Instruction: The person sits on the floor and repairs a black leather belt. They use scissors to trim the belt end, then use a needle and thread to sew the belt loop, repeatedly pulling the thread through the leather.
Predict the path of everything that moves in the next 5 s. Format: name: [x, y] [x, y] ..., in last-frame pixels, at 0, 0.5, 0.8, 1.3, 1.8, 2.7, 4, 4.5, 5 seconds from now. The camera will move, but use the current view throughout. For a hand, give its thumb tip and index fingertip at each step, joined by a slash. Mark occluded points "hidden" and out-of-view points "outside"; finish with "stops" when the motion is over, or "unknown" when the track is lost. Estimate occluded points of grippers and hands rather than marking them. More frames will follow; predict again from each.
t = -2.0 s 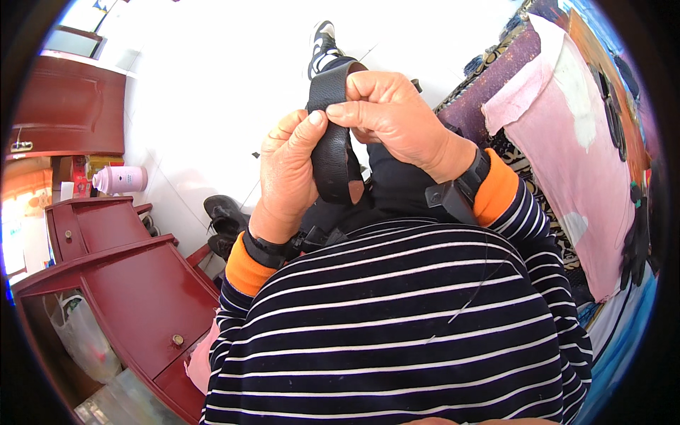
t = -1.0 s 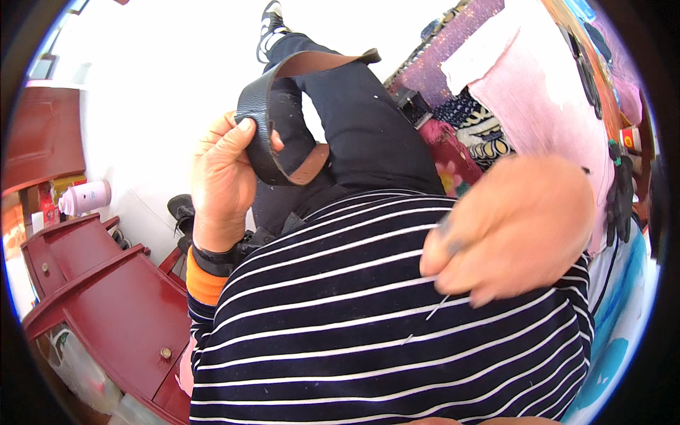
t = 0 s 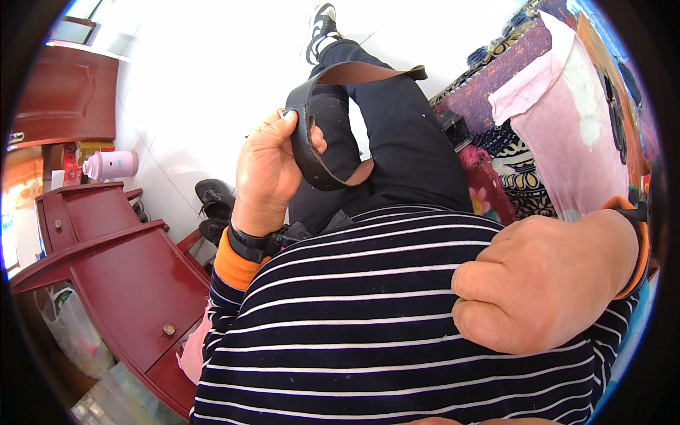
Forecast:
black leather belt: [299, 99] [298, 100] [298, 100] [301, 101] [310, 104] [314, 104] [330, 108] [333, 105] [334, 105]
sewing needle with black thread: hidden hidden hidden [429, 147] [338, 125] [335, 132] [340, 136] [342, 129] [343, 121]
left hand: [286, 111]/[301, 115] [282, 114]/[305, 110] [284, 116]/[304, 109] [292, 117]/[307, 106] [300, 120]/[314, 111] [304, 121]/[320, 112] [320, 128]/[332, 118] [329, 128]/[337, 121] [333, 128]/[342, 125]
right hand: [489, 324]/[489, 307] [490, 317]/[495, 297] [483, 317]/[477, 302] [457, 135]/[457, 142] [353, 131]/[355, 136] [347, 136]/[349, 144] [341, 137]/[338, 144] [343, 116]/[341, 130] [345, 117]/[343, 127]

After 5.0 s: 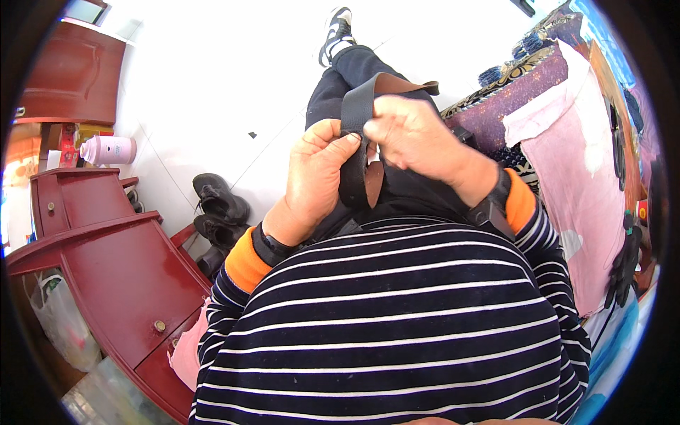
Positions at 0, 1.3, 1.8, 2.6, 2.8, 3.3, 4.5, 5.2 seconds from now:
black leather belt: [357, 112] [347, 109] [342, 107] [334, 106] [332, 106] [329, 105] [317, 100] [296, 97]
sewing needle with black thread: [364, 130] hidden hidden [341, 129] [353, 127] [339, 132] [457, 105] [589, 93]
left hand: [353, 135]/[362, 133] [345, 126]/[350, 127] [337, 123]/[344, 125] [327, 117]/[340, 118] [323, 116]/[333, 119] [321, 113]/[330, 122] [308, 111]/[315, 116] [287, 105]/[293, 111]
right hand: [368, 126]/[364, 135] [578, 15]/[579, 31] unknown

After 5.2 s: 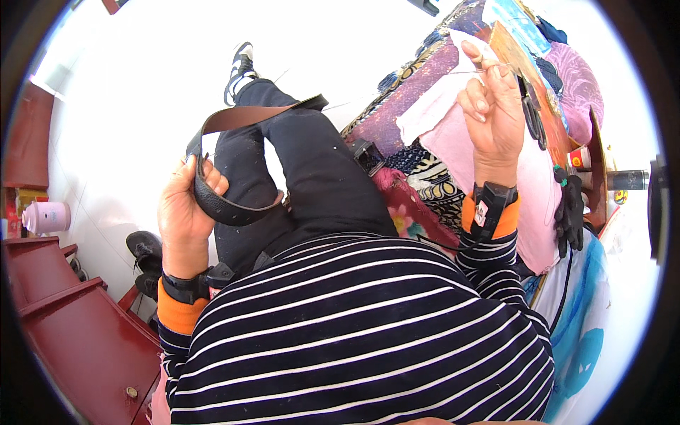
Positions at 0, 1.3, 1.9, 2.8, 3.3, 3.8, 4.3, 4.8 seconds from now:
black leather belt: [195, 146] [190, 148] [191, 147] [214, 146] [222, 147] [215, 145] [200, 145] [203, 145]
sewing needle with black thread: [480, 70] [529, 69] [519, 68] [318, 125] [238, 166] [278, 155] [299, 165] [349, 122]
left hand: [188, 155]/[195, 160] [183, 158]/[191, 159] [184, 155]/[193, 156] [207, 159]/[213, 164] [216, 158]/[225, 163] [206, 157]/[219, 158] [194, 154]/[205, 159] [195, 154]/[207, 159]
right hand: [499, 69]/[485, 55] [538, 75]/[528, 60] [536, 75]/[525, 61] [413, 45]/[408, 39] [245, 167]/[239, 167] [287, 156]/[285, 159] [304, 168]/[305, 167] [353, 122]/[352, 124]

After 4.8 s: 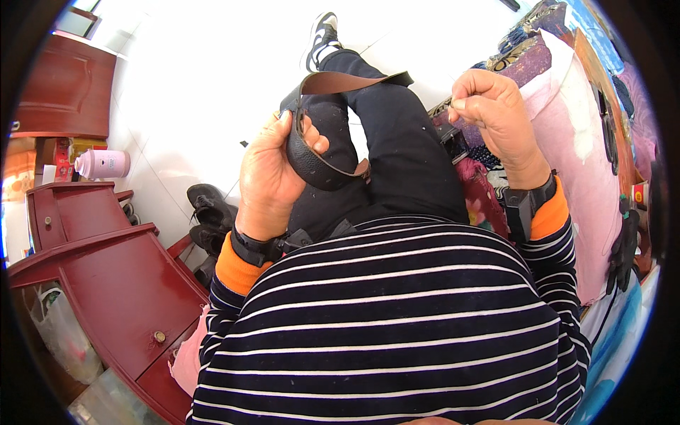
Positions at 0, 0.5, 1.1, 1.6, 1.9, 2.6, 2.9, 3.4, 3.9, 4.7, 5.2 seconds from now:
black leather belt: [291, 103] [297, 102] [291, 101] [296, 102] [297, 102] [291, 102] [302, 101] [304, 103] [303, 103] [323, 108] [293, 107]
sewing needle with black thread: [448, 103] [323, 157] [319, 152] [375, 129] [402, 133] [469, 125] [426, 123] [360, 125] [498, 71] [601, 54] [513, 64]
left hand: [282, 111]/[295, 117] [286, 114]/[303, 121] [279, 116]/[298, 116] [285, 112]/[301, 119] [289, 113]/[303, 116] [281, 112]/[297, 116] [293, 113]/[308, 118] [297, 115]/[306, 121] [297, 115]/[303, 119] [320, 130]/[326, 124] [294, 138]/[305, 111]
right hand: [452, 104]/[451, 106] [328, 162]/[320, 156] [322, 153]/[320, 139] [379, 128]/[380, 134] [412, 127]/[413, 134] [479, 109]/[475, 113] [371, 125]/[363, 117] [366, 127]/[365, 130] unknown

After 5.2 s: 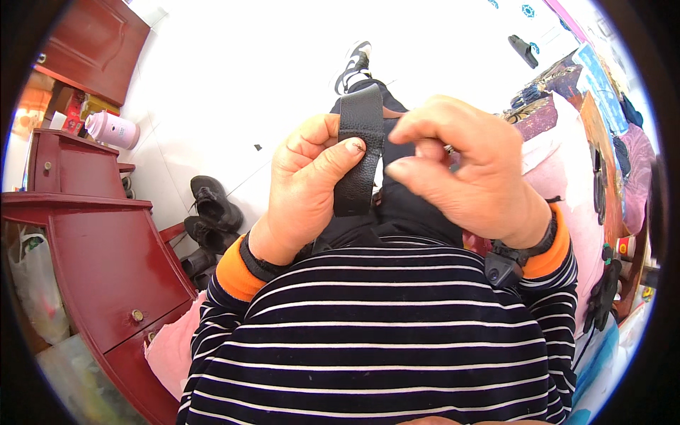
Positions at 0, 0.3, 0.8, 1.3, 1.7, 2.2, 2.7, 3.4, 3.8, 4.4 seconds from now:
black leather belt: [361, 119] [358, 119] [322, 100] [284, 93] [279, 90] [301, 90] [319, 97] [321, 102] stops
sewing needle with black thread: [526, 121] [375, 150] [469, 122] [455, 128] [476, 129] [528, 126] [550, 117] [559, 117] [569, 130] [571, 136]
left hand: [356, 144]/[369, 124] [351, 137]/[365, 121] [312, 109]/[328, 111] [273, 99]/[301, 95] [268, 98]/[287, 94] [286, 100]/[299, 105] [305, 107]/[314, 109] [308, 111]/[316, 113] stops
right hand: [410, 162]/[407, 143] [384, 148]/[384, 140] [488, 112]/[484, 117] [472, 121]/[466, 128] [488, 127]/[484, 133] [544, 123]/[542, 128] [564, 117]/[565, 128] [573, 115]/[571, 126] [585, 126]/[580, 135] [586, 133]/[578, 140]

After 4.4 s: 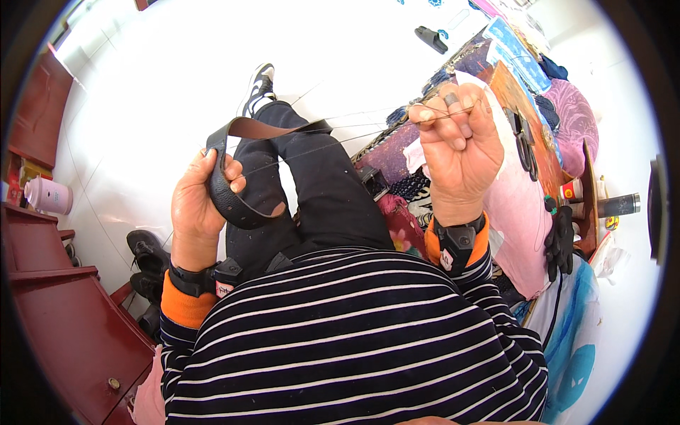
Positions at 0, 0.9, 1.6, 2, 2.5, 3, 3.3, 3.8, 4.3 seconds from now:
black leather belt: [217, 140] [214, 139] [196, 140] [191, 140] [184, 142] [174, 152] stops
sewing needle with black thread: [465, 108] [452, 115] [444, 111] [459, 104] [492, 109] [508, 112] [508, 124] [490, 151] [497, 127]
left hand: [208, 151]/[216, 152] [203, 148]/[216, 151] [188, 146]/[201, 142] [184, 148]/[194, 148] [175, 150]/[183, 152] [167, 157]/[173, 157] stops
right hand: [482, 100]/[474, 110] [473, 108]/[466, 112] [466, 108]/[463, 109] [478, 103]/[473, 106] [510, 106]/[501, 104] [521, 115]/[518, 115] [528, 119]/[528, 114] [496, 152]/[492, 145] [508, 127]/[507, 126]

